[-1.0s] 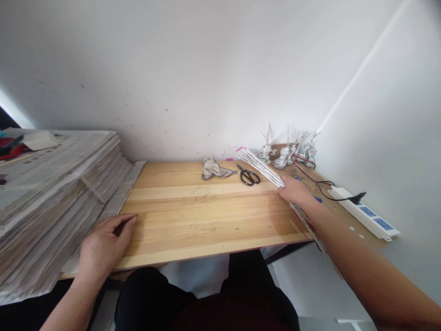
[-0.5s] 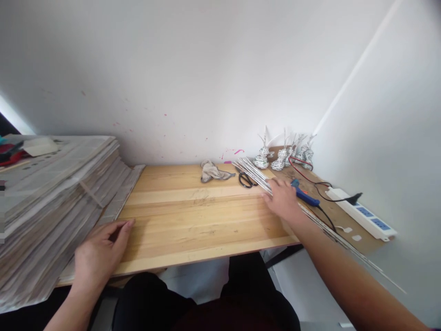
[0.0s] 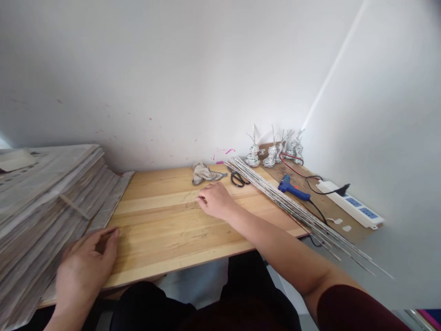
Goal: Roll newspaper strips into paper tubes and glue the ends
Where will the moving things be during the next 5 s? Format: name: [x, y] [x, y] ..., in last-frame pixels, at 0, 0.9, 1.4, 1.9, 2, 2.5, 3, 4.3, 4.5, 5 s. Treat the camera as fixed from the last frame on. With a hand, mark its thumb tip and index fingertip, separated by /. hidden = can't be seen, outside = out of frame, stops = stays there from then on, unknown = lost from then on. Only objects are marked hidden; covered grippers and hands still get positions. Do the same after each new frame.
bundle of rolled paper tubes: [289, 206] [290, 201] [282, 193] [275, 184] [275, 184] [267, 187] [263, 183] [226, 187] stops
left hand: [116, 233]/[113, 232] [122, 232]/[115, 228] [122, 234]/[115, 230] [122, 235]/[116, 230] [122, 235]/[116, 230] [122, 234]/[117, 230] [122, 234]/[118, 230] [109, 234]/[110, 229] [113, 234]/[115, 234] [104, 250]/[100, 231]
right hand: [198, 199]/[204, 203] [259, 186]/[264, 182] unknown

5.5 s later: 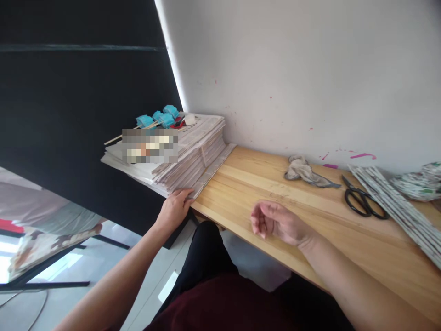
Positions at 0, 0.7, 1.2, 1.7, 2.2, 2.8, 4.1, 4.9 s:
newspaper strip with green and red print: hidden hidden hidden [245, 182] [246, 177] [258, 189] [275, 192] [273, 187]
grey-white newspaper strip: hidden hidden hidden hidden hidden hidden [284, 166] [251, 151]
left hand: [192, 199]/[194, 191] [190, 197]/[193, 192] [194, 191]/[195, 189] [249, 206]/[254, 206] [260, 188]/[259, 195] [264, 180]/[260, 187] [284, 175]/[280, 182] [237, 140]/[241, 140]
right hand: [261, 207]/[255, 216] [271, 196]/[262, 199] [271, 196]/[262, 199] [269, 191]/[263, 194] [276, 187]/[265, 189] [274, 192]/[268, 185] [298, 174]/[295, 180] [325, 171]/[324, 172]

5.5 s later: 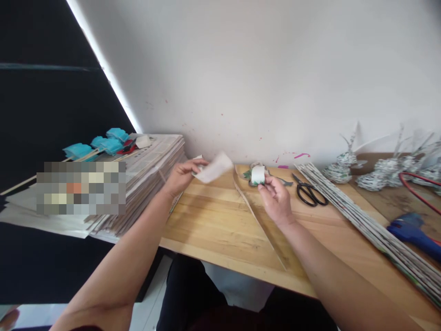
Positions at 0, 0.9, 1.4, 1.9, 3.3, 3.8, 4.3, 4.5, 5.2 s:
newspaper strip with green and red print: [240, 187] [233, 179] [230, 183] [230, 183] [240, 224] [251, 237] stops
grey-white newspaper strip: [203, 169] [192, 202] [192, 194] hidden [182, 201] stops
left hand: [202, 172]/[200, 175] [188, 202]/[192, 209] [187, 194]/[192, 199] unknown
right hand: [259, 185]/[260, 182] [254, 196]/[251, 195] [252, 198]/[247, 198] [247, 198]/[246, 197] [256, 186]/[256, 187] [257, 185]/[262, 191] [258, 185]/[262, 191] [255, 186]/[261, 192] [245, 194]/[252, 202]

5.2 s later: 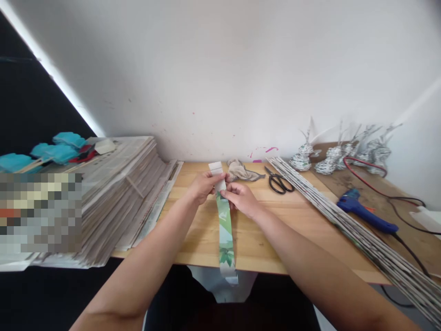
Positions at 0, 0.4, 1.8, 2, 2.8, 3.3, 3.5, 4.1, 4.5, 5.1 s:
left hand: [228, 173]/[228, 176] [225, 170]/[228, 168] [220, 168]/[223, 169] [224, 170]/[226, 172] [233, 176]/[234, 179] stops
right hand: [220, 191]/[228, 197] [223, 188]/[229, 195] [226, 183]/[229, 192] [243, 178]/[246, 172] [241, 173]/[246, 179] [251, 166]/[251, 169] [248, 166]/[253, 168] [255, 169]/[251, 163] [252, 175]/[246, 169] [247, 175]/[252, 171]

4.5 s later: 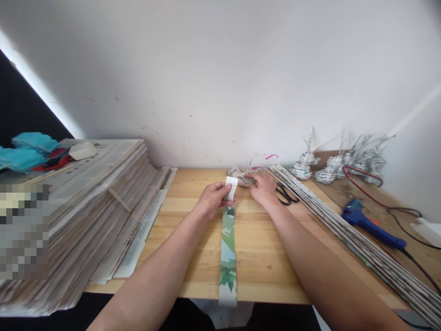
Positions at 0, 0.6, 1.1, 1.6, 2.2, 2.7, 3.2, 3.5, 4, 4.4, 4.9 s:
crumpled beige rag: [242, 177] [242, 176] [238, 172] [239, 175] [232, 174] stops
right hand: [253, 185]/[246, 177] [247, 183]/[253, 179] [242, 186]/[240, 177] [245, 184]/[250, 172] [244, 184]/[243, 174] [243, 184]/[242, 182] [243, 175]/[244, 186] [241, 177]/[241, 186] [237, 184]/[235, 190] [236, 183]/[235, 188] [240, 180]/[239, 186]

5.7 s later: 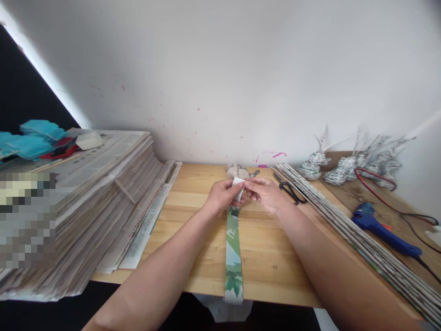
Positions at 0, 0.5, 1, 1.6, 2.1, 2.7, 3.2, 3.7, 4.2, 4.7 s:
left hand: [247, 182]/[246, 188] [247, 185]/[245, 188] [241, 183]/[243, 189] [242, 182]/[243, 189] [246, 186]/[246, 191] [245, 185]/[245, 189] [245, 186]/[246, 190] [247, 188]/[247, 191] [249, 191]/[248, 193] [253, 194]/[251, 193]

